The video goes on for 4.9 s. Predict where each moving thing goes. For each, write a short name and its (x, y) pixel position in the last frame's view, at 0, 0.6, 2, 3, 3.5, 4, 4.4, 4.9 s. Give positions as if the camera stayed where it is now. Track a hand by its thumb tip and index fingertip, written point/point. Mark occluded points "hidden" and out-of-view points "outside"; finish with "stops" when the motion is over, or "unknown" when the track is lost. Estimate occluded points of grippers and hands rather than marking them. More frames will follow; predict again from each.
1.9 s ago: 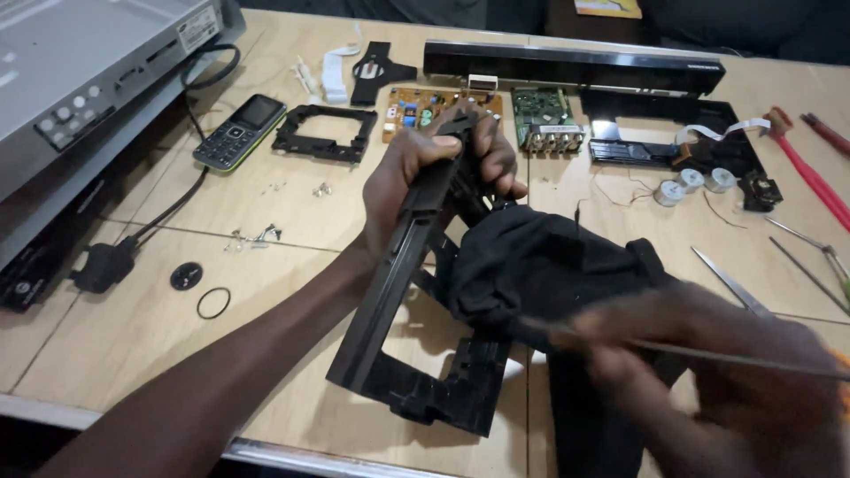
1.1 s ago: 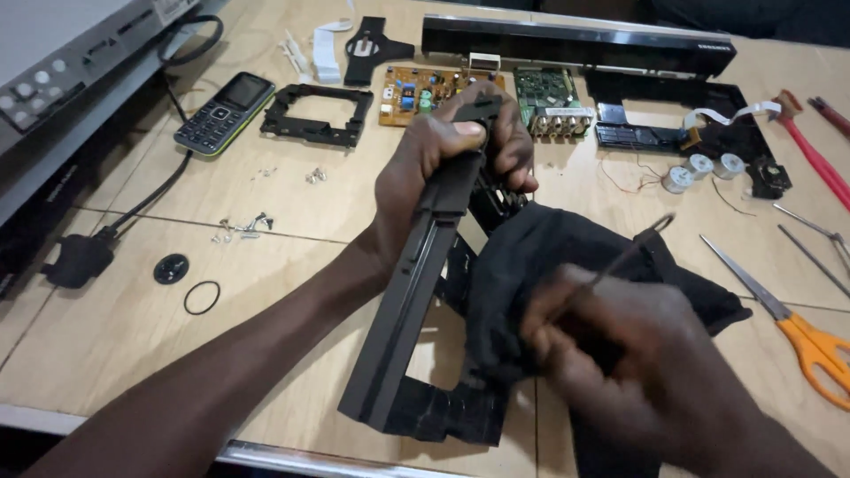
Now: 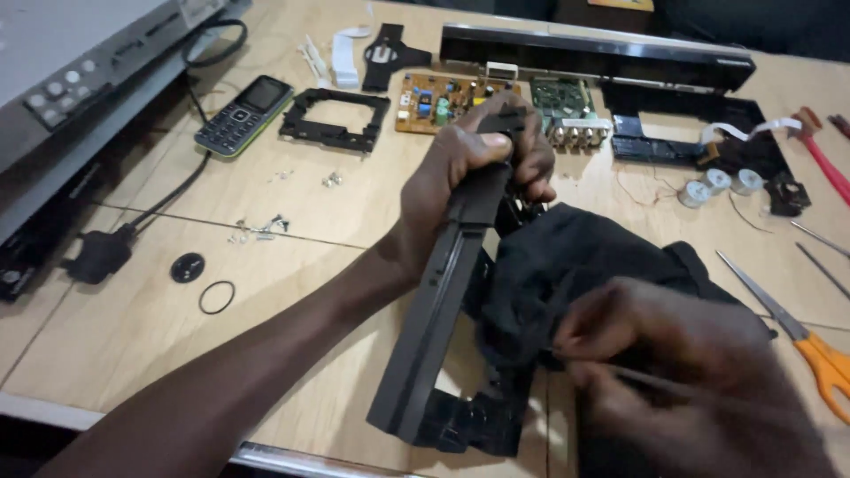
black plastic disc drive chassis: (462, 279) (454, 281) (456, 285) (458, 289) (456, 284) (457, 288) (463, 290) (479, 298)
black cloth: (591, 279) (588, 282) (606, 302) (584, 289) (607, 308) (617, 313) (624, 325) (632, 330)
long metal needle tool: (664, 385) (628, 325) hidden (668, 328) (675, 376) (680, 417) (677, 424) (673, 434)
left hand: (503, 142)/(520, 146) (501, 143)/(520, 147) (502, 155)/(516, 152) (508, 145)/(533, 135) (504, 145)/(520, 143) (494, 146)/(511, 141) (474, 131)/(538, 128) (526, 159)/(532, 157)
right hand: (572, 367)/(591, 377) (545, 366)/(523, 383) (535, 404)/(551, 423) (575, 382)/(590, 358) (522, 417)/(526, 418) (557, 462)/(618, 458) (622, 396)/(548, 433) (516, 423)/(522, 425)

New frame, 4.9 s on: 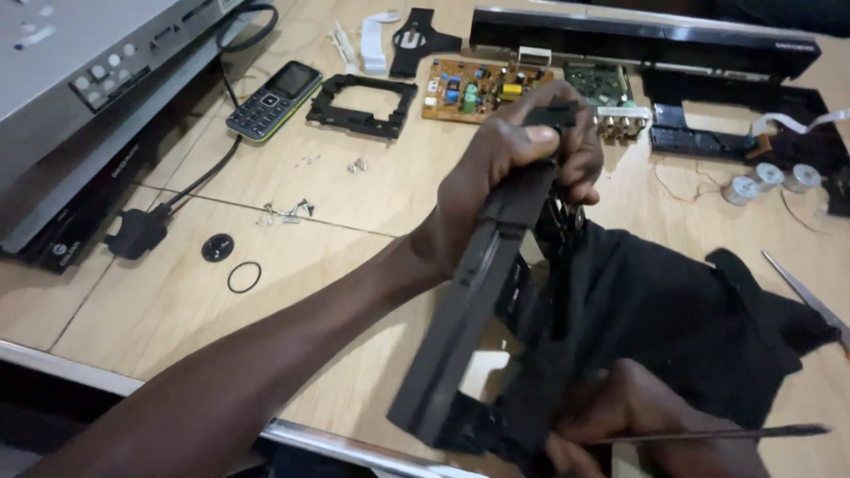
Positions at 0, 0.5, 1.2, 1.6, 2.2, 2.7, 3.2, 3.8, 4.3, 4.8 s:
black plastic disc drive chassis: (502, 281) (494, 286) (499, 296) (488, 288) (494, 263) (506, 232) (497, 227) (490, 227) (492, 223) (502, 216)
black cloth: (664, 325) (643, 304) (628, 311) (626, 319) (732, 306) (557, 306) (515, 286) (495, 275) (518, 260) (510, 258)
long metal needle tool: (704, 434) (669, 370) (681, 417) (657, 422) (695, 376) (741, 289) (652, 282) (639, 223) (630, 182) (637, 189)
left hand: (557, 136)/(563, 136) (550, 133)/(566, 147) (556, 143)/(580, 135) (551, 150)/(574, 143) (557, 134)/(588, 142) (537, 123)/(612, 118) (551, 132)/(587, 137) (546, 143)/(575, 134) (543, 136)/(566, 130) (543, 131)/(569, 125)
right hand: (536, 414)/(542, 415) (544, 388)/(573, 410) (548, 431)/(578, 425) (530, 414)/(468, 431) (552, 317)/(568, 308) (602, 261)/(662, 293) (542, 261)/(560, 281) (516, 241)/(525, 238) (538, 204)/(560, 209) (524, 224)/(549, 233)

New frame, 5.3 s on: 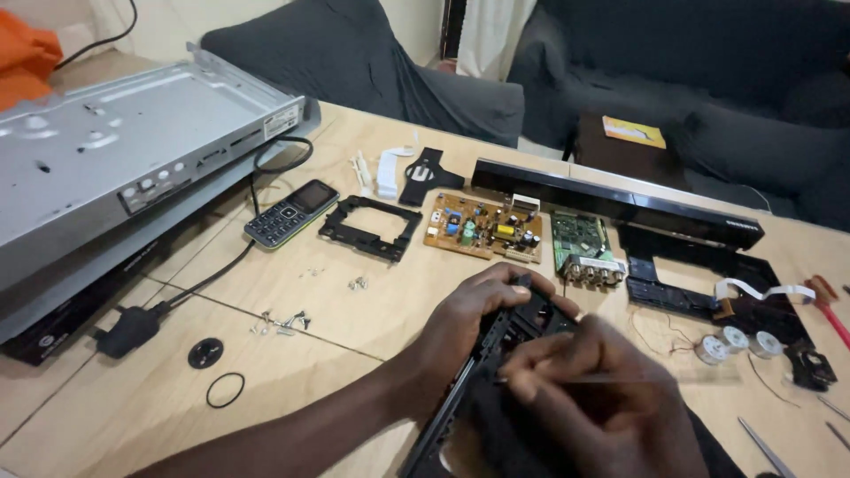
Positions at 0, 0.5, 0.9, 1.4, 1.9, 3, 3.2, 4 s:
black plastic disc drive chassis: (486, 374) (487, 387) (498, 390) (497, 390) (498, 394) (578, 474) outside (546, 465)
black cloth: (511, 432) (543, 432) (571, 448) (605, 468) outside outside outside outside
long metal needle tool: (618, 378) (638, 376) (665, 380) (691, 342) outside outside outside outside
left hand: (526, 298)/(551, 293) (525, 295)/(553, 295) (532, 302)/(558, 295) (531, 291)/(569, 300) (533, 298)/(562, 302) (566, 326)/(608, 290) (567, 333)/(618, 287) (534, 329)/(556, 303)
right hand: (517, 381)/(555, 393) (541, 350)/(563, 368) (561, 374)/(580, 385) (587, 335)/(613, 350) (539, 456)/(538, 408) (786, 415)/(794, 430) (772, 431)/(764, 435) outside

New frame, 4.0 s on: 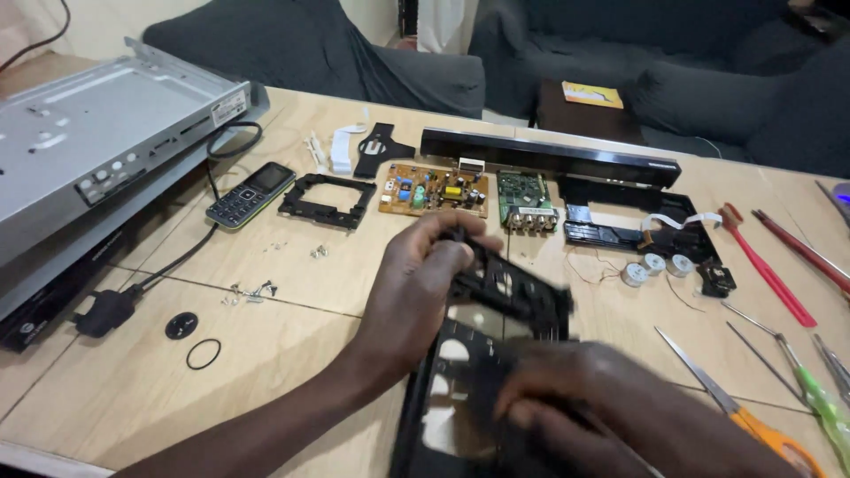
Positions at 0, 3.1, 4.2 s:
black plastic disc drive chassis: (478, 361) (471, 383) (461, 352)
black cloth: (538, 432) (630, 381) (543, 406)
long metal needle tool: (618, 445) hidden (586, 391)
left hand: (463, 255)/(482, 233) (465, 261)/(483, 265) (472, 261)/(495, 262)
right hand: (508, 409)/(498, 427) (663, 329)/(663, 312) (597, 402)/(610, 409)

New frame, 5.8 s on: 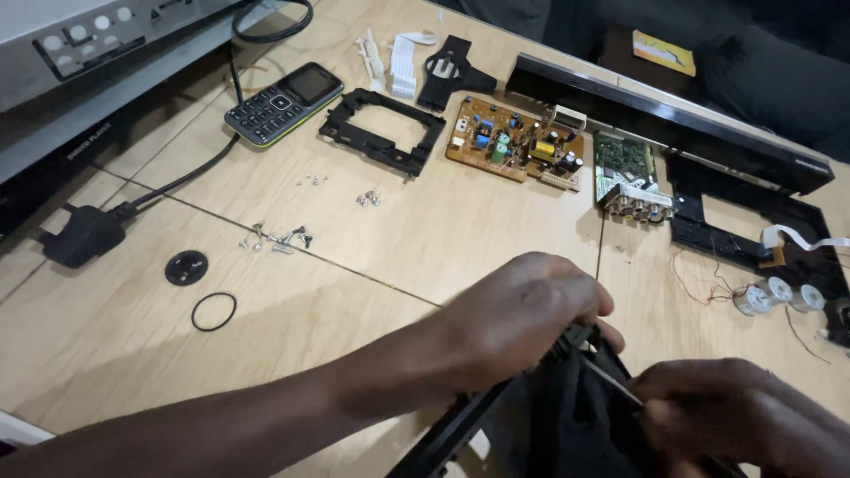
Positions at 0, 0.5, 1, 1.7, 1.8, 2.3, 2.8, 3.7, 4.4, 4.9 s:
black plastic disc drive chassis: (521, 422) (545, 420) (548, 426) (552, 425) (551, 423) (539, 420) (537, 415) (535, 417) (552, 406) (547, 403)
black cloth: (571, 428) (577, 424) (570, 434) (578, 447) (577, 443) (561, 443) (556, 435) (560, 452) (573, 445) (571, 435)
long metal needle tool: (631, 396) (625, 410) (638, 424) (660, 447) (659, 447) (655, 448) (664, 439) hidden (689, 443) hidden
left hand: (605, 293)/(609, 326) (610, 309)/(639, 319) (606, 327)/(638, 331) (607, 335)/(639, 333) (608, 335)/(640, 333) (598, 325)/(627, 330) (596, 325)/(625, 331) (599, 315)/(623, 325) (598, 316)/(622, 323) (596, 321)/(623, 323)
right hand: (649, 405)/(631, 429) (643, 420)/(619, 418) (629, 458)/(622, 460) (612, 422)/(609, 427) (617, 414)/(615, 433) (608, 432)/(587, 412) (633, 434)/(592, 377) (667, 439)/(615, 401) (666, 421)/(609, 393) (652, 446)/(600, 408)

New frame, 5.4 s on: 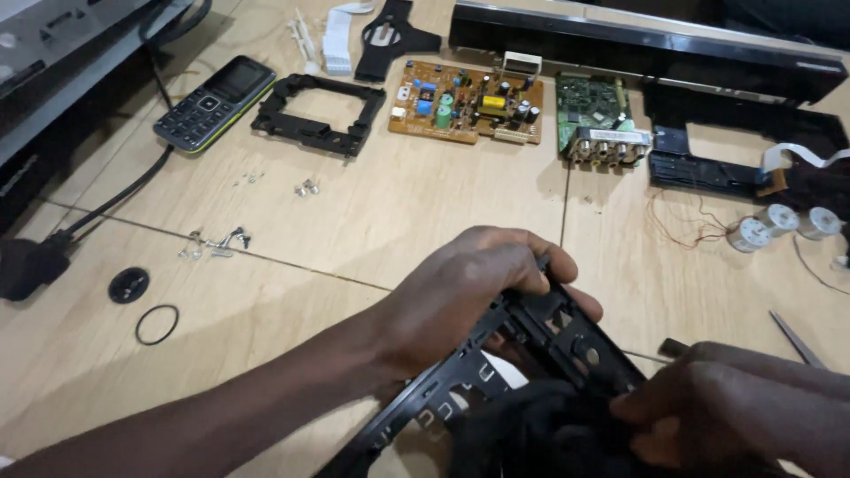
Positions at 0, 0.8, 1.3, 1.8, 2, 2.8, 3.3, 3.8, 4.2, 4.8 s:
black plastic disc drive chassis: (485, 392) (477, 403) (477, 421) (458, 369) (440, 363) (434, 353) (444, 356) (424, 354) (425, 357) (429, 360)
black cloth: (545, 436) hidden hidden (545, 428) (530, 425) (521, 407) (512, 409) (508, 408) (506, 413) (507, 416)
long metal needle tool: hidden hidden hidden outside (797, 431) (699, 422) (658, 424) (716, 427) (686, 438) (687, 442)
left hand: (536, 276)/(570, 281) (534, 298)/(571, 298) (532, 313)/(573, 316) (492, 225)/(529, 228) (483, 228)/(519, 224) (485, 217)/(523, 215) (498, 240)/(525, 228) (490, 221)/(524, 221) (488, 225)/(523, 222) (492, 232)/(525, 224)

